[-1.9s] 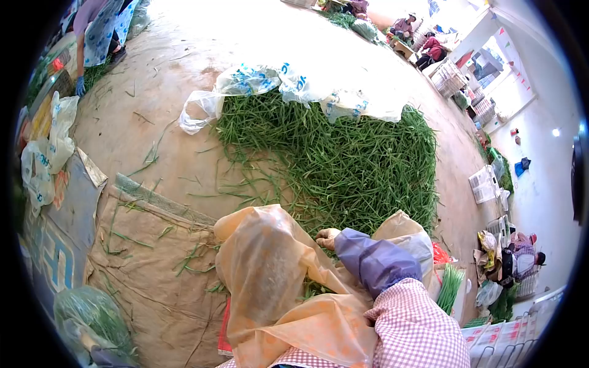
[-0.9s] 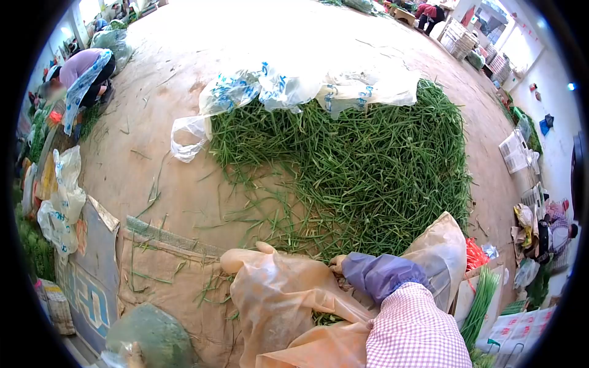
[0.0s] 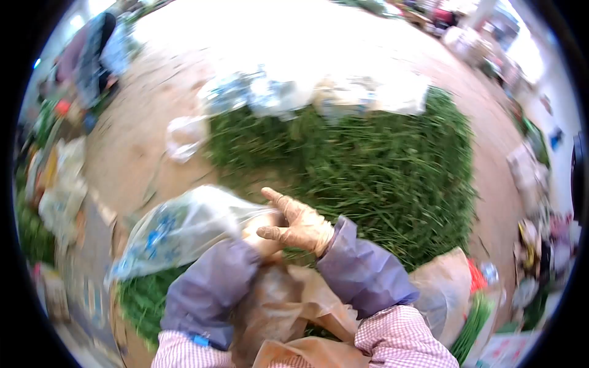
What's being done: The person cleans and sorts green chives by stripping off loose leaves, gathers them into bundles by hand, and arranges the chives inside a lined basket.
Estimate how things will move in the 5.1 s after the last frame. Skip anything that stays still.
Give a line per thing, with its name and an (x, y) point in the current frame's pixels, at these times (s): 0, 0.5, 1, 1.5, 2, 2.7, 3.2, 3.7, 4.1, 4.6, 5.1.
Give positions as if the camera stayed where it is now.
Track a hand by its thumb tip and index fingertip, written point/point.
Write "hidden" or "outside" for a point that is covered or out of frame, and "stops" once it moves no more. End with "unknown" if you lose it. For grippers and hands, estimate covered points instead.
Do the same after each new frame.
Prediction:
large bundle of chives in a clear plastic bag: (179, 262) (172, 276) (166, 287) (173, 274) (176, 268) (197, 247) (207, 242) (213, 248) (206, 246) (206, 251) (192, 260)
left hand: (297, 233)/(286, 227) (248, 291)/(229, 261) (234, 328)/(230, 311) (231, 329)/(230, 310) (161, 231)/(157, 219) (169, 185)/(170, 181) (188, 184)/(185, 183) (190, 194)/(192, 191) (188, 193)/(190, 190) (181, 193)/(178, 185) (100, 228)/(101, 223)
right hand: (267, 230)/(271, 193) (249, 204)/(250, 201) (216, 278)/(200, 256) (244, 212)/(240, 203) (242, 214)/(237, 190) (247, 195)/(245, 195) (249, 195)/(249, 197) (256, 209)/(256, 211) (263, 224)/(263, 220) (272, 218)/(273, 220) (274, 220)/(271, 223)

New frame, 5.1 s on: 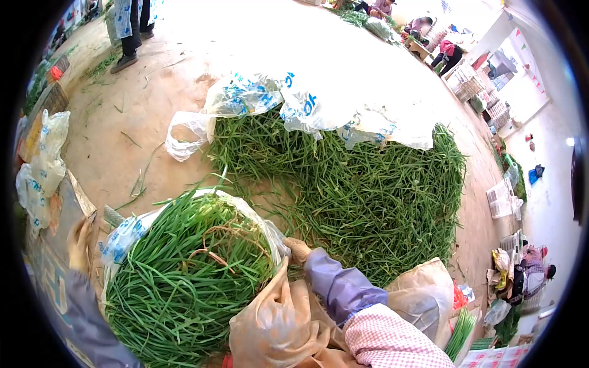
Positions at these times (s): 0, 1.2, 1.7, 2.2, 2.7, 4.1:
large bundle of chives in a clear plastic bag: (189, 274) (198, 251) (192, 248) (187, 250) stops
left hand: (83, 230)/(84, 222) (145, 317)/(147, 312) (111, 309)/(115, 302) (104, 264)/(106, 256) (105, 263)/(109, 262) (107, 243)/(106, 246)
right hand: (282, 238)/(276, 240) (278, 207)/(274, 206) (196, 224)/(192, 204) unknown

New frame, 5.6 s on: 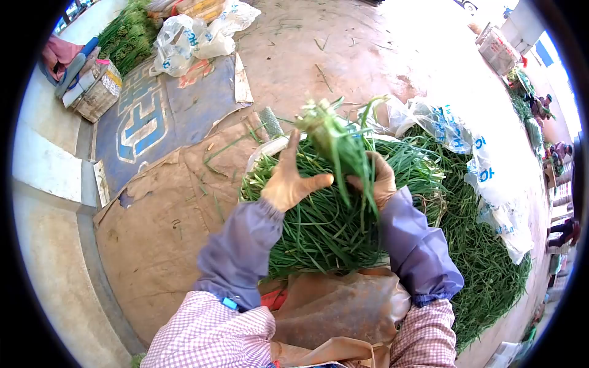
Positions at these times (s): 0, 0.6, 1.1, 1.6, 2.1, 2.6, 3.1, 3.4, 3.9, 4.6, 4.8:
handful of green chives: (342, 152) (306, 158) (350, 164) (533, 214) (461, 258) (525, 305) (536, 282) (473, 343) outside (392, 367) (395, 363)
left hand: (331, 182)/(305, 138) (307, 166)/(301, 150) (355, 187)/(344, 159) (334, 182)/(327, 152) (325, 178)/(321, 153) (325, 177)/(321, 152) (344, 154)/(354, 135) (510, 327)/(542, 229) outside/(312, 356) outside/(404, 362) outside/(407, 360)
right hand: (347, 180)/(355, 157) (331, 186)/(340, 130) (351, 155)/(363, 127) unknown

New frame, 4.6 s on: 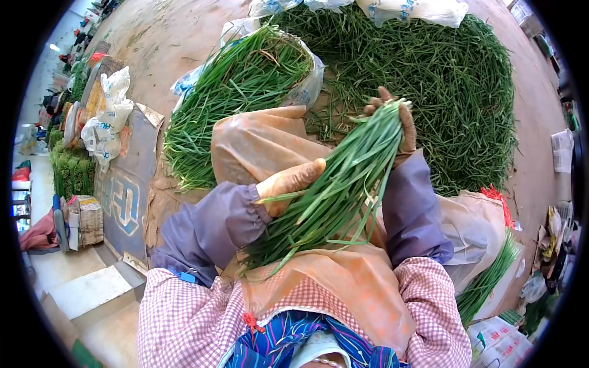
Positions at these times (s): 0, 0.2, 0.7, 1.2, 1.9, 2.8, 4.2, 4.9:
handful of green chives: (333, 189) (332, 182) (327, 176) (334, 164) (366, 119) (278, 124) (288, 159) (290, 169)
left hand: (318, 162)/(346, 175) (323, 163)/(346, 169) (357, 133)/(357, 155) (369, 143)/(360, 150) (359, 137)/(358, 135) (241, 188)/(243, 158) (238, 208)/(241, 173) (238, 205)/(249, 167)
right hand: (407, 104)/(384, 90) (391, 115)/(369, 112) (359, 133)/(340, 140) (349, 137)/(342, 137) (401, 115)/(379, 107) (357, 86)/(347, 83) (349, 123)/(351, 126) (332, 122)/(312, 79)

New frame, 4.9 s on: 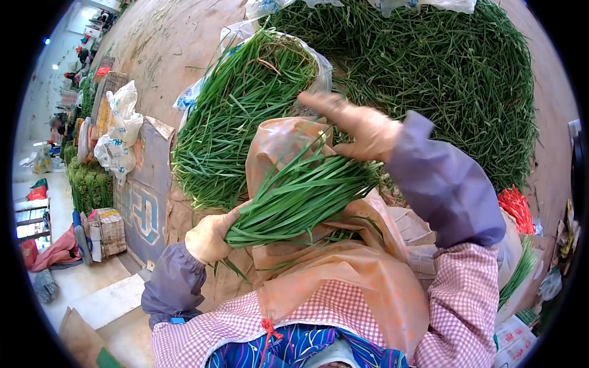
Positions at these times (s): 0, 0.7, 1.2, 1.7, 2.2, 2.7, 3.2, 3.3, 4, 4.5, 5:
handful of green chives: (296, 198) (308, 190) (302, 191) (304, 192) (302, 187) (309, 195) (336, 217) (335, 223) (359, 223) (346, 215) (353, 212)
left hand: (245, 237)/(252, 199) (253, 241)/(252, 200) (256, 249)/(258, 220) (261, 253)/(258, 226) (259, 247)/(259, 233) (260, 248)/(251, 211) (262, 277)/(279, 239) (256, 288)/(275, 246) (368, 243)/(379, 212) (358, 225)/(367, 196) (357, 224)/(370, 198)
right hand: (339, 145)/(311, 98) (421, 145)/(422, 144) (410, 159)/(411, 156) (361, 184)/(360, 157) (371, 158)/(367, 153) (397, 155)/(359, 159) (404, 142)/(374, 136) (403, 146)/(377, 144) (445, 127)/(433, 130) (378, 202)/(376, 188) (412, 171)/(407, 164)

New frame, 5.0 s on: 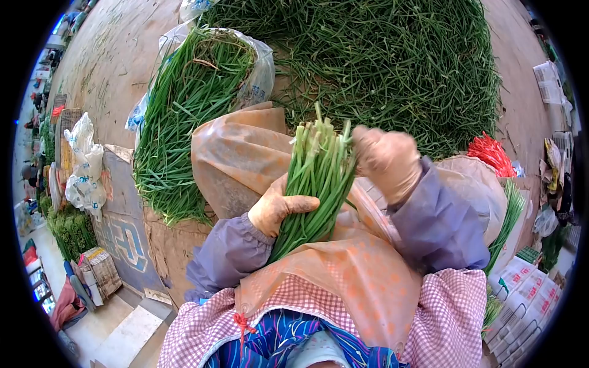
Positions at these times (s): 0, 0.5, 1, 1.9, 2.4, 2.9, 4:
handful of green chives: (313, 191) (305, 186) (306, 190) (338, 207) (352, 219) (340, 193) (536, 274)
left hand: (319, 204)/(329, 173) (315, 197)/(323, 170) (309, 205)/(318, 172) (350, 222)/(355, 186) (369, 229)/(374, 199) (360, 194)/(363, 169) (436, 199)/(432, 190)
right hand: (367, 136)/(361, 130) (340, 152)/(340, 128) (422, 75)/(424, 69) (393, 182)/(375, 138) (389, 145)/(372, 147) (440, 133)/(446, 104) (556, 232)/(563, 222)

